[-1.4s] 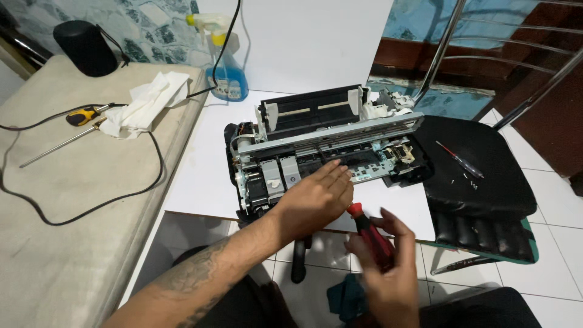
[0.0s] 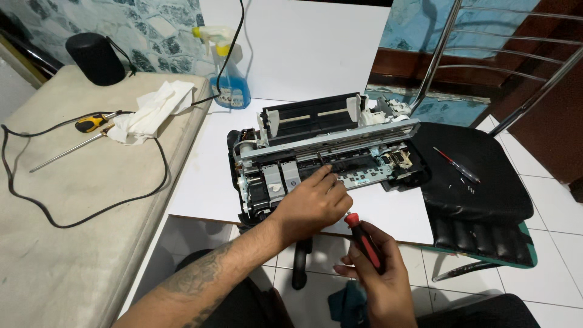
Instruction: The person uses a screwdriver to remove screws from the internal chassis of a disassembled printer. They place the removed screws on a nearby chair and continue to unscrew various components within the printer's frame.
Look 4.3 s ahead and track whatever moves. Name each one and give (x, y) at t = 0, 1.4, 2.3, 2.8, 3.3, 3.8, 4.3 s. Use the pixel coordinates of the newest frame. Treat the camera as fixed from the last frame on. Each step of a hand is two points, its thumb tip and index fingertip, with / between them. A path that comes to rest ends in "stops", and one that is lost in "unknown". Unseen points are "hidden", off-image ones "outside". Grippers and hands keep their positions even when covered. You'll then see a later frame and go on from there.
red and black screwdriver: (353, 221) (402, 242) (527, 277) outside outside (532, 251) (459, 218)
left hand: (338, 195)/(339, 203) (340, 182)/(348, 159) (431, 183)/(431, 188) (468, 185)/(471, 191) (470, 165)/(490, 165) (257, 185)/(253, 180) (284, 207)/(264, 184)
right hand: (355, 247)/(361, 226) (412, 274)/(417, 249) (551, 326)/(551, 297) outside outside (557, 293)/(548, 266) (485, 270)/(488, 227)

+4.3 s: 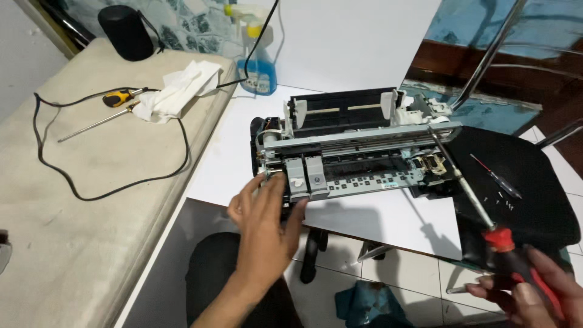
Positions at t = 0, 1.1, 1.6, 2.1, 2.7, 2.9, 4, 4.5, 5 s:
red and black screwdriver: (496, 236) (329, 252) (304, 234) (302, 230) (298, 227) (299, 224) (298, 227) (302, 217) (307, 216)
grey ink cartridge carriage: (305, 176) (402, 165) stops
left hand: (307, 205)/(288, 177) (308, 213)/(303, 180) (297, 201)/(286, 170) (298, 197)/(288, 168) (288, 185)/(288, 166) (262, 152)/(265, 136) (274, 182)/(299, 153) (303, 187)/(301, 183) (279, 181)/(306, 175)
right hand: (522, 296)/(531, 250) (338, 286)/(333, 256) (306, 258)/(299, 243) (306, 254)/(297, 249) (311, 248)/(297, 259) (316, 246)/(293, 236) (296, 261)/(305, 227) (313, 244)/(315, 227) (300, 244)/(313, 207)

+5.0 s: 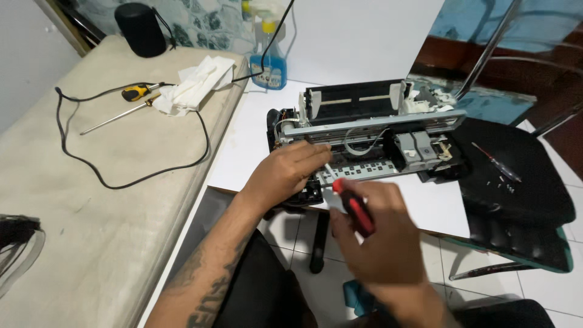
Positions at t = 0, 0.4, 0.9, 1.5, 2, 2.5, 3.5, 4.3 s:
red and black screwdriver: (341, 188) (356, 185) (353, 203) (338, 213) (337, 213) (338, 209) (335, 199) (337, 178)
left hand: (304, 163)/(331, 156) (322, 157)/(338, 151) (320, 164)/(334, 157) (317, 164)/(319, 143) (296, 165)/(323, 156) (312, 163)/(325, 157) (311, 153)/(320, 150) (306, 144)/(304, 117)
right hand: (336, 212)/(345, 180) (370, 204)/(376, 174) (353, 223)/(358, 202) (332, 234)/(336, 207) (322, 237)/(344, 201) (330, 225)/(340, 202) (322, 206)/(332, 188) (328, 186)/(339, 171)

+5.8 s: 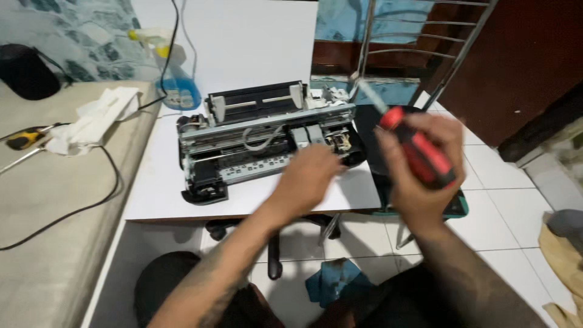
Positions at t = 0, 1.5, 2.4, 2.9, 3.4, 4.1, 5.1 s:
red and black screwdriver: (401, 128) (305, 167) (217, 206) (215, 206) (215, 207) (221, 203) (211, 206)
left hand: (344, 168)/(334, 176) (242, 160)/(237, 147) (217, 182)/(207, 161) (196, 165)/(205, 172) (190, 139)/(193, 135) (190, 138)/(195, 133) (218, 167)/(199, 183)
right hand: (385, 133)/(410, 123) (320, 190)/(312, 167) (220, 216)/(215, 228) (221, 212)/(212, 217) (220, 213)/(207, 212) (231, 207)/(207, 203) (204, 212)/(218, 200)

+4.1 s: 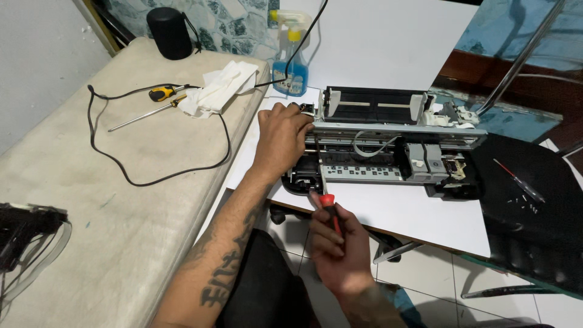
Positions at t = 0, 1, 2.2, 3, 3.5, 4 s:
red and black screwdriver: (327, 200) (316, 200) stops
left hand: (308, 126)/(313, 123) (330, 163)/(308, 174) (317, 149)/(308, 164) (319, 152)/(306, 161) stops
right hand: (337, 208)/(312, 195) (313, 206)/(321, 196) (326, 205)/(303, 222) (308, 215)/(311, 219) (310, 215)/(310, 220) (315, 212)/(314, 222)

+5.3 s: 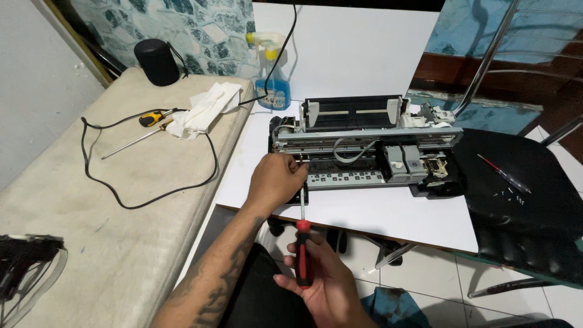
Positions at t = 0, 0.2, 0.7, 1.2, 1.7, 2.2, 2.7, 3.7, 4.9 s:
red and black screwdriver: (302, 225) (309, 231) (348, 266) outside outside outside (385, 274) (283, 220) (283, 214)
left hand: (305, 166)/(292, 182) (298, 150)/(292, 158) (343, 165)/(344, 169) (495, 211)/(491, 211) (498, 204)/(507, 202) (526, 181)/(542, 178) (379, 211)/(367, 209) (284, 180)/(273, 201) (268, 145)/(274, 137)
right hand: (310, 243)/(301, 232) (315, 249)/(306, 236) (356, 285)/(351, 271) outside outside outside (382, 283)/(369, 282) (287, 225)/(274, 232) (290, 220)/(269, 218)

